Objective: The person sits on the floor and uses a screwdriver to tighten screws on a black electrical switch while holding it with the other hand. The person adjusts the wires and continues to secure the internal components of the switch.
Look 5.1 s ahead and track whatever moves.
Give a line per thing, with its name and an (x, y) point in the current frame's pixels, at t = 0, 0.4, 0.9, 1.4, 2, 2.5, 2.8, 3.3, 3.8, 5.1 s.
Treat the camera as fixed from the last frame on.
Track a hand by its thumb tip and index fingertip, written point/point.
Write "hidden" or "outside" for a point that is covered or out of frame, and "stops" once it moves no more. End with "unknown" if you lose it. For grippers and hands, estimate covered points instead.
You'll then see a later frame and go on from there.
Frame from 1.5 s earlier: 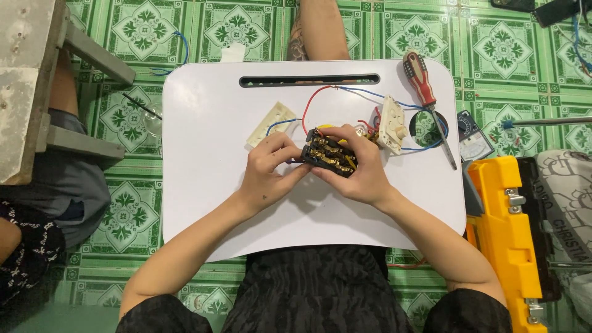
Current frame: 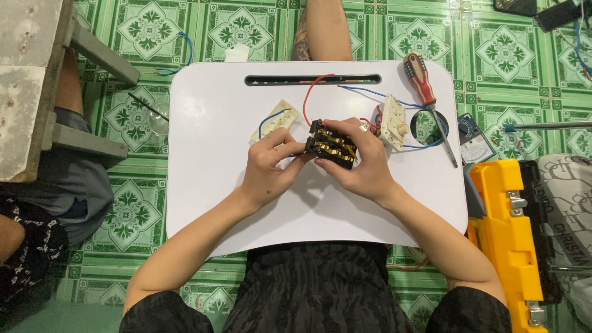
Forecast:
black electrical switch with brass contacts: (331, 145) (320, 150) (320, 151) (318, 140) (313, 144) (313, 149) (313, 151) (327, 163) (332, 161) (326, 160)
short blue wire: (265, 121) (266, 132) (273, 135) (256, 130) (257, 136) (267, 141) (270, 142) (288, 142) (305, 142) (286, 165)
left hand: (310, 152)/(311, 150) (308, 150)/(312, 149) (312, 151)/(319, 148) (315, 153)/(313, 149) (313, 155)/(308, 157) (314, 161)/(307, 163) (316, 164)/(306, 166) (310, 174)/(305, 164) (314, 167)/(314, 161) (311, 168)/(283, 178)
right hand: (316, 158)/(324, 122) (327, 147)/(321, 137) (327, 148)/(326, 142) (323, 153)/(325, 148) (320, 157)/(323, 154) (322, 159)/(325, 158) (321, 163)/(324, 162) (310, 180)/(322, 127) (321, 175)/(331, 131) (311, 187)/(320, 136)

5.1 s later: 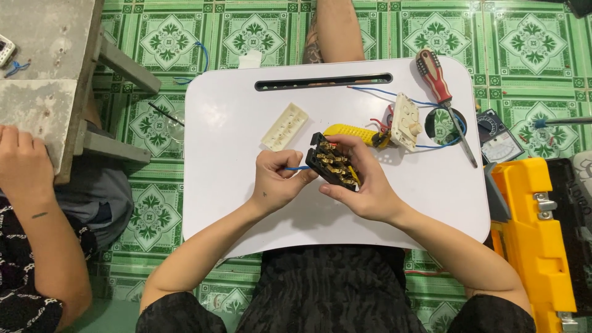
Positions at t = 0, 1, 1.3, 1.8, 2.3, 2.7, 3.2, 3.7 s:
black electrical switch with brass contacts: (332, 163) (357, 128) (341, 145) (325, 166) (328, 168) (329, 167) (329, 167) (332, 180)
short blue wire: (294, 168) (318, 147) (290, 155) (285, 165) (288, 186) (296, 187) (289, 188) (291, 189)
left hand: (318, 170)/(291, 181) (311, 144)/(317, 151) (309, 145)/(318, 126) (311, 153)/(311, 152) (310, 151)/(311, 146) (308, 153)/(313, 154) (310, 150)/(313, 147) (309, 156)/(308, 162)
right hand: (318, 189)/(326, 138) (340, 144)/(359, 101) (331, 164)/(345, 118) (317, 184)/(325, 133) (319, 186)/(324, 137) (319, 183)/(324, 143) (322, 187)/(328, 133) (336, 204)/(318, 140)

